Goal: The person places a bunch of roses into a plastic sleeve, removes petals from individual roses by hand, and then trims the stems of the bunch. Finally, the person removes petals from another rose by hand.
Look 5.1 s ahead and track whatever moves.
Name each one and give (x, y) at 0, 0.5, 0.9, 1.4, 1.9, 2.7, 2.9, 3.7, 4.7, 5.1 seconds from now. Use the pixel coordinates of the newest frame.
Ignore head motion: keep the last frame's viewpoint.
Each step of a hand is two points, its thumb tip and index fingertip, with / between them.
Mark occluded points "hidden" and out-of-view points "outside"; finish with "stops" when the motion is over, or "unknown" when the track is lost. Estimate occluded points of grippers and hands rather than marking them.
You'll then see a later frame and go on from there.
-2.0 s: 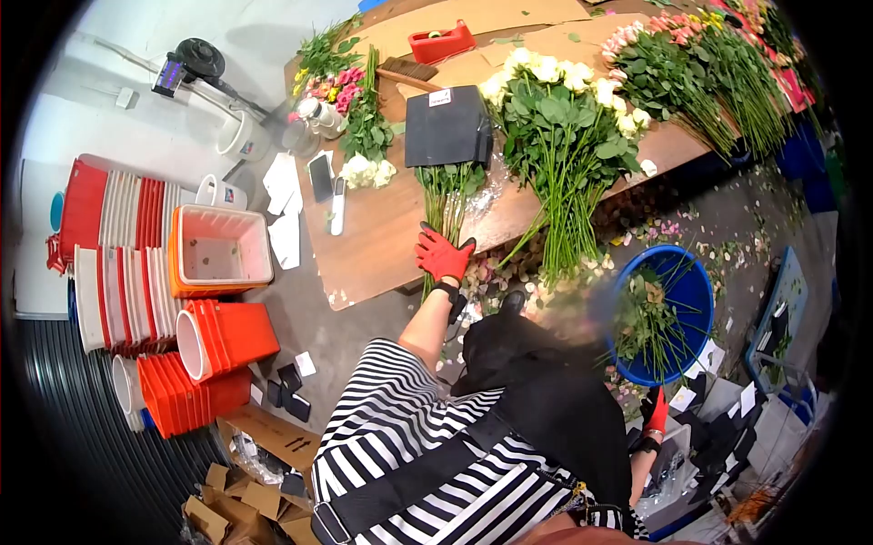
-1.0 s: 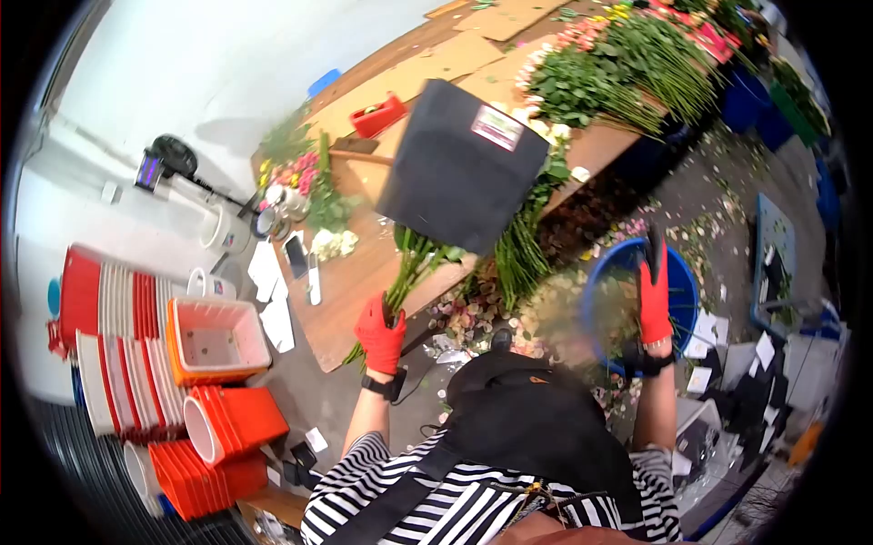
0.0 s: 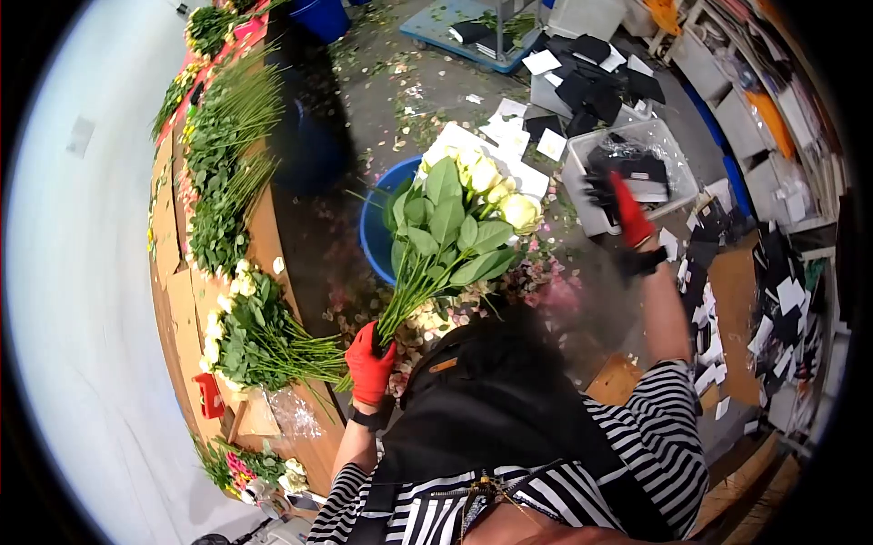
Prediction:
small bunch of white roses: (447, 238) (354, 260) (235, 332) (234, 367) hidden hidden hidden hidden hidden hidden
white paper sheet: (494, 154) (657, 158) (624, 186) (624, 186) (624, 186) (624, 186) (624, 186) (624, 186) hidden hidden
clear plastic wrap: (292, 413) (292, 413) (292, 413) (292, 413) (275, 422) (254, 363) (329, 347) (362, 228) (246, 336) (246, 336)
large bunch of white roses: (266, 341) (266, 341) (266, 341) (266, 341) (266, 341) (266, 341) (266, 341) (266, 341) (227, 367) (235, 417)
left hand: (391, 344)/(378, 325) (383, 372)/(382, 360) (306, 374)/(301, 371) (286, 364)/(273, 386) (289, 414)/(275, 420) (315, 388)/(291, 374) (347, 381)/(338, 356) (311, 416)/(305, 425) (253, 391)/(250, 396) (268, 425)/(265, 429)
right hand: (619, 179)/(605, 168) (651, 188)/(645, 187) (518, 221)/(514, 226) (467, 259)/(472, 263) (378, 313)/(379, 306) (307, 374)/(289, 347) (372, 314)/(373, 296) (378, 242)/(390, 208) (290, 370)/(289, 356) (270, 420)/(269, 405)

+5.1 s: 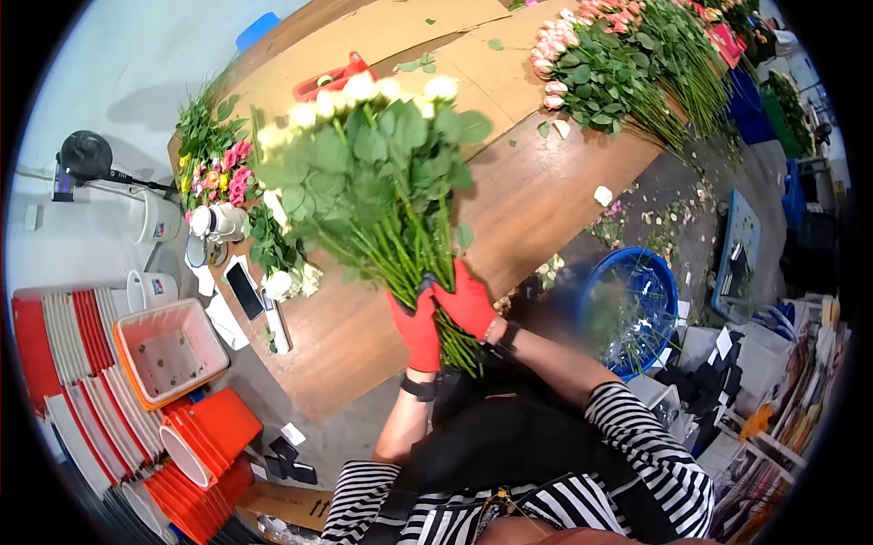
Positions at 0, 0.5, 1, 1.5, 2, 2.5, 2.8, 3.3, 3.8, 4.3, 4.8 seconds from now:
large bunch of white roses: (382, 198) (385, 209) (405, 203) (393, 214) stops
single white rose: hidden hidden hidden (438, 113) (595, 127) (551, 224) (586, 235) (582, 252) (587, 265) (555, 258) (583, 262)
left hand: (427, 289)/(400, 272) (428, 289)/(389, 288) (394, 286)/(388, 277) (459, 282)/(443, 266) (567, 268)/(549, 228) (586, 250)/(559, 226) (588, 270)/(566, 249) (588, 287)/(573, 259) (581, 290)/(554, 267) (561, 295)/(554, 265) (578, 288)/(548, 265)
right hand: (433, 285)/(447, 263) (501, 204)/(509, 166) (603, 198)/(603, 169) (607, 193)/(599, 154) (593, 200)/(582, 177) (594, 268)/(583, 236) (648, 257)/(662, 214) (633, 235)/(624, 207) (626, 287)/(646, 254) (629, 248)/(621, 213) (619, 268)/(639, 232)

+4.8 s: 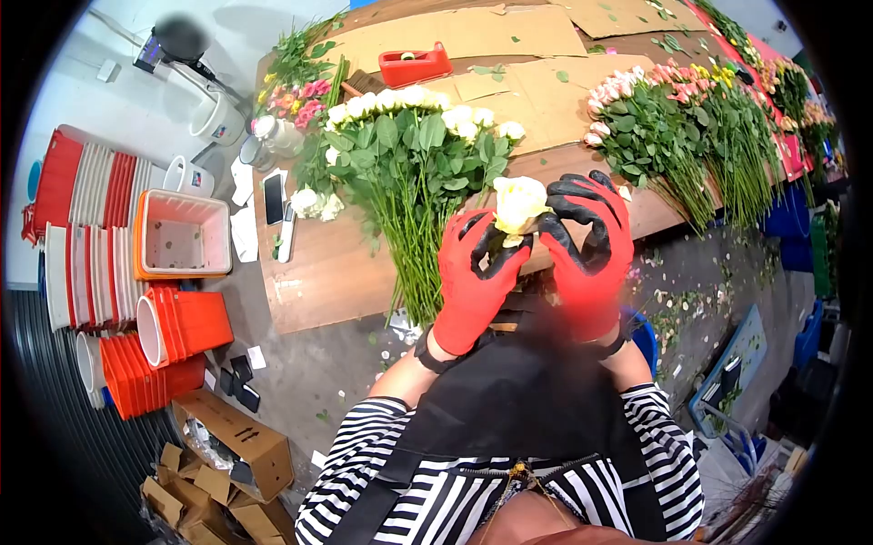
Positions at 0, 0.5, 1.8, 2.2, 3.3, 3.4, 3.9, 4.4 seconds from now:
single white rose: (518, 218) (515, 224) (506, 207) (524, 208) (417, 151) (422, 130) (617, 95) (752, 126)
left hand: (516, 250)/(494, 217) (505, 249)/(485, 221) (501, 230)/(493, 207) (520, 235)/(493, 209) (418, 162)/(414, 135) (392, 126)/(399, 102) (609, 49)/(612, 34) (682, 139)/(678, 137)
right hand: (545, 231)/(561, 196) (575, 235)/(581, 197) (584, 210)/(581, 184) (545, 227)/(570, 189) (515, 308)/(525, 247) (527, 306)/(530, 251) (636, 228)/(635, 211) (767, 212)/(772, 207)

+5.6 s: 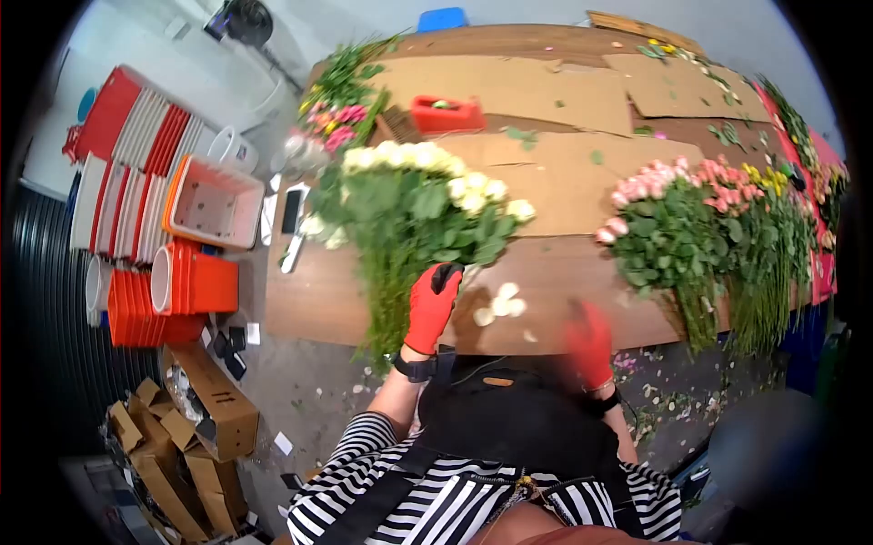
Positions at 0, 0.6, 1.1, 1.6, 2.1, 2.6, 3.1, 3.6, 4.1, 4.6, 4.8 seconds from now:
single white rose: (496, 238) (477, 250) (485, 244) (441, 329) (446, 379) (441, 380) (448, 353) (428, 352) (433, 371) (430, 348) (435, 348)
left hand: (460, 275)/(457, 268) (399, 324)/(397, 308) (399, 287)/(404, 256) (424, 345)/(438, 324) (426, 381)/(444, 358) (433, 381)/(444, 352) (433, 365)/(436, 337) (417, 363)/(433, 336) (439, 369)/(422, 349) (432, 363)/(434, 337) (428, 363)/(430, 334)
right hand: (569, 320)/(575, 303) (452, 279)/(455, 280) (470, 330)/(473, 315) (486, 393)/(503, 365) (466, 398)/(486, 377) (457, 399)/(476, 379) (464, 384)/(480, 363) (487, 396)/(491, 372) (442, 394)/(458, 387) (434, 430)/(456, 420) (444, 436)/(455, 416)

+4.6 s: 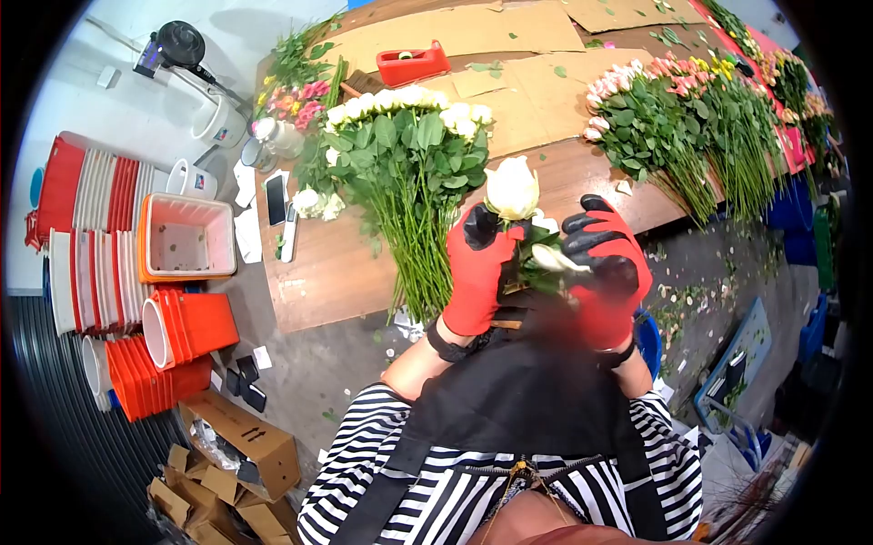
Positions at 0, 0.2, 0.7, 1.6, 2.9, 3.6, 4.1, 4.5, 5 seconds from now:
single white rose: (514, 208) (519, 207) (531, 209) (524, 213) (416, 160) (573, 144) stops
single white rose: hidden hidden hidden hidden hidden hidden hidden (455, 171) (499, 125)
left hand: (515, 233)/(507, 206) (509, 236)/(502, 205) (529, 232)/(510, 207) (520, 220)/(529, 208) (414, 148)/(395, 124) (552, 277)/(548, 248) (418, 235)/(409, 220) (413, 245)/(405, 227) (417, 155)/(412, 131)
right hand: (557, 285)/(579, 256) (574, 281)/(584, 240) (550, 246)/(569, 224) (600, 240)/(592, 223) (545, 262)/(538, 225) (586, 202)/(598, 186) (452, 241)/(459, 232) (456, 218)/(455, 219) (521, 236)/(519, 224)

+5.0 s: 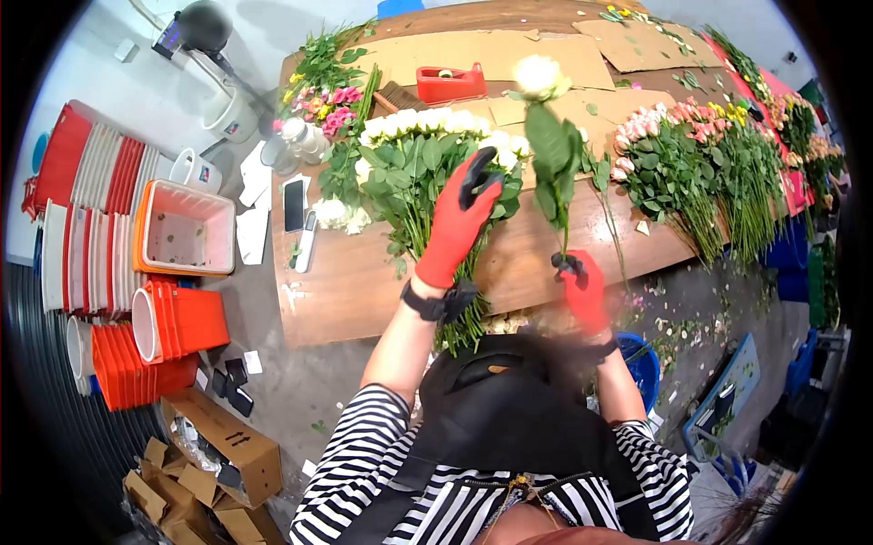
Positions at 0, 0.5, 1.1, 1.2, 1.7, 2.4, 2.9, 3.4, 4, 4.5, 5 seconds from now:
single white rose: (554, 163) (571, 247) (601, 294) (593, 289) (607, 284) (613, 284) (602, 281) (617, 283) (625, 290) (616, 286) (606, 279)
left hand: (494, 188)/(486, 161) (551, 257)/(559, 243) (582, 311)/(592, 284) (583, 309)/(595, 283) (596, 301)/(586, 279) (597, 305)/(598, 278) (597, 303)/(589, 277) (609, 301)/(608, 279) (605, 295)/(594, 279) (606, 294)/(600, 271) (601, 299)/(605, 273)
right hand: (564, 273)/(563, 261) (593, 315)/(600, 296) (625, 307)/(639, 280) (625, 298)/(633, 277) (629, 304)/(652, 285) (640, 299)/(657, 271) (654, 302)/(672, 273) (624, 321)/(647, 306) (643, 308)/(671, 278) (631, 323)/(653, 313) (654, 307)/(674, 273)

